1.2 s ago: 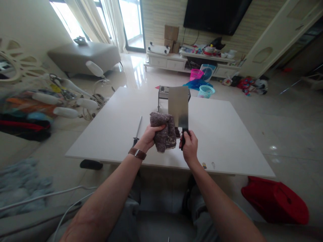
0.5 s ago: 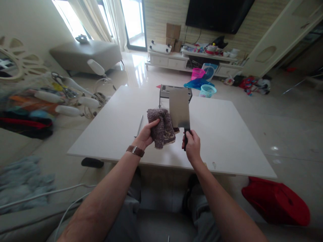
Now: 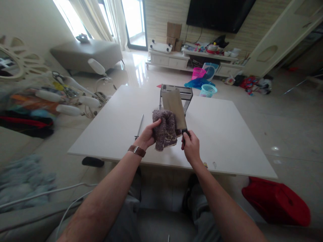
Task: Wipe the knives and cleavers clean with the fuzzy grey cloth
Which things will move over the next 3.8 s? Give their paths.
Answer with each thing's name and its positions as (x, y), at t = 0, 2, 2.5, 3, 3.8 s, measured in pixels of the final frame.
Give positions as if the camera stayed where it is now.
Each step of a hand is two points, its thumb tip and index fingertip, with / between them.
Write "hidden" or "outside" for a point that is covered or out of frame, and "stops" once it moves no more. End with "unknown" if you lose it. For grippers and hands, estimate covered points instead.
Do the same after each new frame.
fuzzy grey-brown cloth: (165, 129) hidden (164, 133) (167, 133) (174, 135)
steel cleaver with black handle: (175, 113) (181, 112) (191, 115) (191, 117) (212, 113)
right hand: (183, 132)/(183, 137) (186, 131)/(186, 135) (187, 127)/(188, 132) (182, 134)/(189, 134) (199, 128)/(205, 131)

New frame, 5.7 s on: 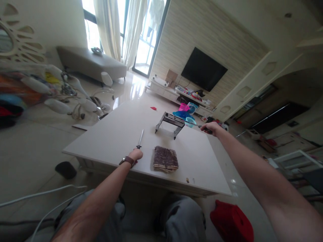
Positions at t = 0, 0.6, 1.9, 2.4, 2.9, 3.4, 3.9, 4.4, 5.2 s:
steel cleaver with black handle: (193, 126) (193, 123) (180, 118) (176, 129) stops
honing steel with black handle: hidden hidden hidden (138, 130) (148, 127) (159, 124) (152, 122) (180, 107) (189, 111)

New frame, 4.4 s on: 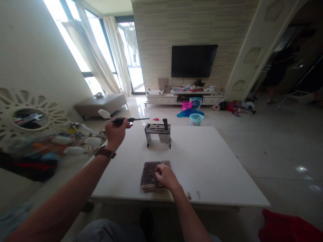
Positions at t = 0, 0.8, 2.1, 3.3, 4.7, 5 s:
honing steel with black handle: (130, 120) (149, 117) (158, 127) stops
left hand: (128, 119)/(126, 120) (148, 111)/(146, 116) (161, 122)/(158, 121) (149, 175)/(153, 179) (154, 173)/(157, 172) (156, 169)/(158, 169)
right hand: (157, 173)/(156, 174) (156, 173)/(155, 173) (154, 171)/(153, 172) (164, 160)/(159, 166) (169, 169)/(170, 169) (166, 163)/(166, 164)

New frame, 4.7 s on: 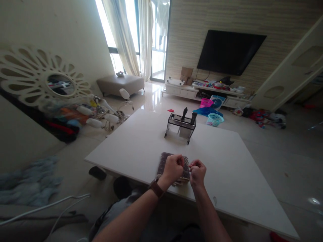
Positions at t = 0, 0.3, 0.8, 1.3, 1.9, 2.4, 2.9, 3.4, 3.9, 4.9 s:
left hand: (179, 167)/(183, 168) (180, 164)/(184, 165) (184, 160)/(185, 158) (204, 180)/(209, 181) (200, 174)/(202, 176) (194, 168)/(192, 179) (192, 170)/(191, 179) (192, 163)/(190, 179) (194, 164)/(190, 177) (198, 171)/(200, 165)
right hand: (192, 167)/(193, 167) (190, 160)/(189, 161) (193, 161)/(190, 165) (202, 166)/(190, 177) (197, 165)/(183, 172) (180, 171)/(175, 178) (180, 174)/(175, 180) (186, 172)/(187, 190) (190, 169)/(189, 188) (208, 164)/(194, 162)

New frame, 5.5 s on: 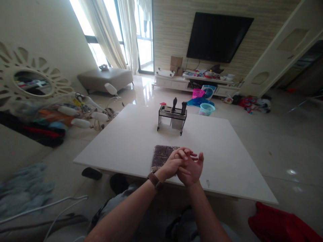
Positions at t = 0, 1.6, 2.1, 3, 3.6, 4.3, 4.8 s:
fuzzy grey-brown cloth: (164, 157) (164, 157) (164, 157) (164, 157) (164, 157) (169, 160) (174, 157)
steel cleaver with black handle: (178, 121) (178, 121) (178, 121) (163, 112) (141, 141) (145, 118) (156, 118)
left hand: (190, 164)/(191, 153) (159, 160)/(162, 153) (157, 156)/(159, 149) (158, 141)/(170, 153) (151, 141)/(150, 144) (151, 145)/(148, 147) (154, 149)/(151, 151)
right hand: (200, 151)/(189, 153) (186, 126)/(190, 122) (181, 107)/(185, 102) (164, 113)/(165, 110) (148, 156)/(146, 153) (175, 159)/(178, 160) unknown

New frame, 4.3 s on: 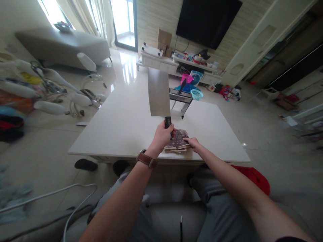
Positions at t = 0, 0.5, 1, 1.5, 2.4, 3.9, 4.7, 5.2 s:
fuzzy grey-brown cloth: (178, 141) (186, 136) (197, 130) (203, 129) (210, 128) (189, 131) (181, 127) (179, 129)
steel cleaver with black handle: (160, 97) (171, 99) (188, 115) (188, 117) (195, 128) (193, 122) (187, 117) (182, 120)
left hand: (175, 124)/(172, 126) (175, 129)/(174, 130) (185, 139)/(183, 140) (188, 141)/(185, 143) (185, 146)/(183, 148) (181, 148)/(183, 149) (179, 148)/(180, 146) (175, 146)/(176, 144)

